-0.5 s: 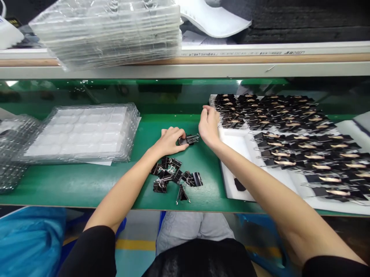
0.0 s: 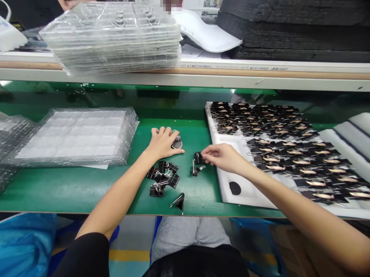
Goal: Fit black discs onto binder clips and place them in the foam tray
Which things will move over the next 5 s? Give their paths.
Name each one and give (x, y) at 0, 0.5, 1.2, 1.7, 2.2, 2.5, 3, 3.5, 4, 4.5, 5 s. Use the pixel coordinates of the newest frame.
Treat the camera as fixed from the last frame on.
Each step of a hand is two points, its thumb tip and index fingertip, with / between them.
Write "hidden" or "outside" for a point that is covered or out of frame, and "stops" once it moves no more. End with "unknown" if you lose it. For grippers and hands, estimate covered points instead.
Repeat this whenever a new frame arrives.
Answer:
black disc with metal rim: (177, 144) (177, 141) (179, 139) (181, 139) (182, 139) (183, 139) (182, 139) (178, 138) (206, 129) (288, 176) (281, 176)
black binder clip: (177, 138) (172, 138) (174, 137) (175, 138) (177, 138) (178, 139) (176, 138) (171, 138) (200, 129) (273, 175) (270, 175)
black binder clip: (199, 158) (193, 144) (188, 140) (189, 140) (188, 140) (189, 140) (188, 138) (185, 137) (214, 129) (302, 177) (294, 178)
black binder clip: (195, 170) (200, 161) stops
left hand: (182, 151)/(179, 135) (178, 146)/(173, 132) (172, 137)/(173, 132) (172, 135)/(170, 139) (174, 135)/(173, 141) (174, 135)/(173, 141) (177, 142)/(178, 135) (171, 130)/(166, 142) (171, 129)/(172, 130) (174, 134)/(172, 137) (175, 134)/(173, 138)
right hand: (203, 157)/(200, 159) (205, 136)/(198, 132) (189, 113)/(189, 113) (195, 126)/(194, 117) (196, 125)/(193, 118) (196, 125)/(193, 118) (200, 111)/(195, 117) (184, 141)/(182, 135) (211, 133)/(207, 128) (294, 180)/(288, 174) (290, 180)/(289, 175)

